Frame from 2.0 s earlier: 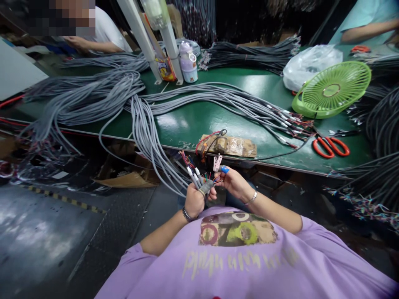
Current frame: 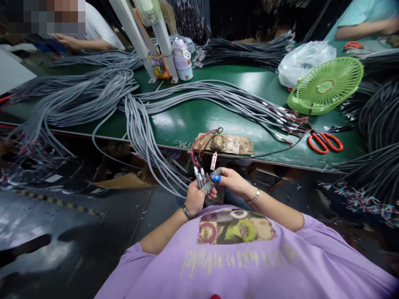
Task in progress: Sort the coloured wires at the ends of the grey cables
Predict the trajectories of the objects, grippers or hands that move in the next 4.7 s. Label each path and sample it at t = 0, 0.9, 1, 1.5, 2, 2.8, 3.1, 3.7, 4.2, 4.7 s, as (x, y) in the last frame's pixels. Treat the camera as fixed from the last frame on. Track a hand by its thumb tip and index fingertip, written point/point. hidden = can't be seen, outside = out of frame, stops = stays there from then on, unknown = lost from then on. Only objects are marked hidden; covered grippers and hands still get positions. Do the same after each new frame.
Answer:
left hand: (214, 182)/(214, 185) (213, 184)/(213, 191) (213, 183)/(212, 189) (210, 181)/(211, 189) (211, 181)/(211, 187) (213, 171)/(213, 177) (215, 172)/(214, 179) (211, 178)/(212, 184) (212, 173)/(212, 180) (213, 182)/(213, 186)
right hand: (213, 177)/(214, 178) (213, 169)/(215, 174) (212, 174)/(216, 178) (219, 170)/(223, 173) (212, 176)/(215, 177) (220, 154)/(212, 165) (220, 151)/(211, 162) (216, 154)/(209, 161) (217, 150)/(211, 159) (212, 177)/(213, 178)

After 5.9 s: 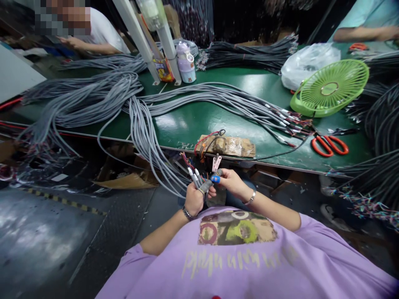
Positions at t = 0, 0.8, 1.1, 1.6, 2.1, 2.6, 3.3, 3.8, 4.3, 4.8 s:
right hand: (212, 179)/(215, 180) (219, 155)/(210, 163) (221, 154)/(212, 164) (219, 156)/(212, 162) (219, 155)/(213, 162) (221, 154)/(212, 162) (213, 179)/(216, 181) (219, 155)/(211, 163) (223, 154)/(212, 163) (224, 153)/(215, 165)

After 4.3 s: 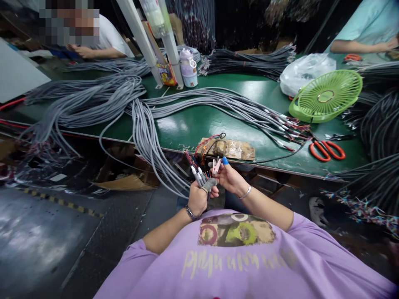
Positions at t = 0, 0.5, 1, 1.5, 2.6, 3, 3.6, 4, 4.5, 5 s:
bundle of grey cables with coloured wire ends: (150, 149) (150, 147) (150, 149) (151, 149) (149, 148) (150, 148) (151, 149) (151, 153) (151, 161) (147, 154)
left hand: (214, 178)/(215, 185) (214, 183)/(214, 188) (212, 176)/(211, 182) (215, 178)/(213, 183) (211, 183)/(210, 188) (214, 175)/(212, 181) (214, 180)/(213, 187) (208, 184)/(212, 187) (217, 197)/(217, 202) (206, 186)/(210, 183)
right hand: (223, 156)/(212, 165) (225, 155)/(215, 167) (220, 158)/(213, 163) (220, 158)/(214, 164) (218, 168)/(221, 174) (221, 156)/(212, 164) (225, 157)/(215, 166) (216, 174)/(215, 177) (213, 191)/(213, 190) (210, 199)/(212, 196)

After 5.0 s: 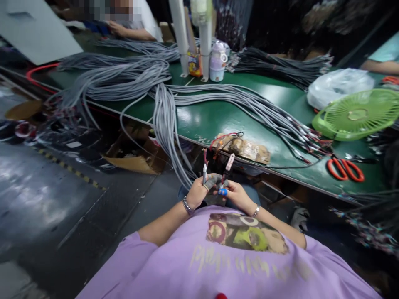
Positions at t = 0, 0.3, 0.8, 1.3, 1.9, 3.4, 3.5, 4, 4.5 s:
bundle of grey cables with coloured wire ends: (167, 137) (170, 133) stops
left hand: (217, 179)/(220, 178) (223, 183)/(225, 182) (224, 183)/(220, 185) (226, 189)/(222, 190) (224, 184)/(220, 187) (227, 189)/(221, 193) (229, 195)/(221, 198) (226, 188)/(221, 191) (222, 182)/(219, 186)
right hand: (219, 193)/(220, 190) (219, 190)/(220, 189) (224, 179)/(225, 179) (221, 182)/(222, 184) (223, 180)/(225, 182) (218, 182)/(222, 184) (220, 177)/(224, 181) stops

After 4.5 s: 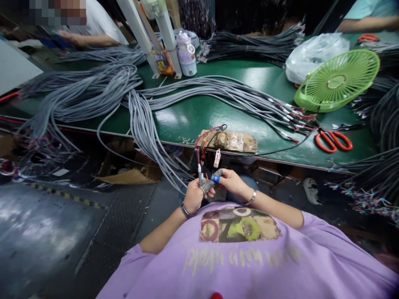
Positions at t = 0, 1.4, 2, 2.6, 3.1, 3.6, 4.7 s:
left hand: (214, 181)/(212, 185) (214, 183)/(212, 188) (214, 183)/(212, 187) (213, 178)/(211, 183) (218, 172)/(216, 177) (218, 177)/(216, 183) (218, 172)/(216, 178)
right hand: (211, 179)/(215, 179) (210, 176)/(214, 178) (210, 176)/(214, 177) (219, 155)/(215, 165) (220, 148)/(212, 158) (222, 150)/(213, 161) (221, 149)/(214, 157)

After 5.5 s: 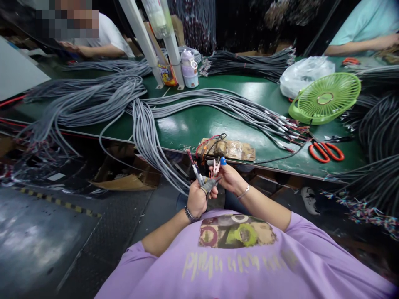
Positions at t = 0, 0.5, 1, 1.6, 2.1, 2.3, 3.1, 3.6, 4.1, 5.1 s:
left hand: (214, 179)/(213, 185) (214, 181)/(213, 188) (220, 188)/(217, 192) (214, 179)/(213, 185) (219, 179)/(217, 185) (216, 181)/(214, 186) (214, 184)/(212, 190) (216, 182)/(214, 187) (218, 185)/(216, 192) (217, 180)/(215, 187)
right hand: (221, 156)/(212, 165) (224, 156)/(212, 167) (213, 184)/(215, 185) (219, 162)/(215, 170) (221, 155)/(212, 165) (225, 158)/(215, 171) (214, 180)/(218, 184) (216, 173)/(217, 179) (216, 181)/(217, 181) (222, 161)/(218, 169)

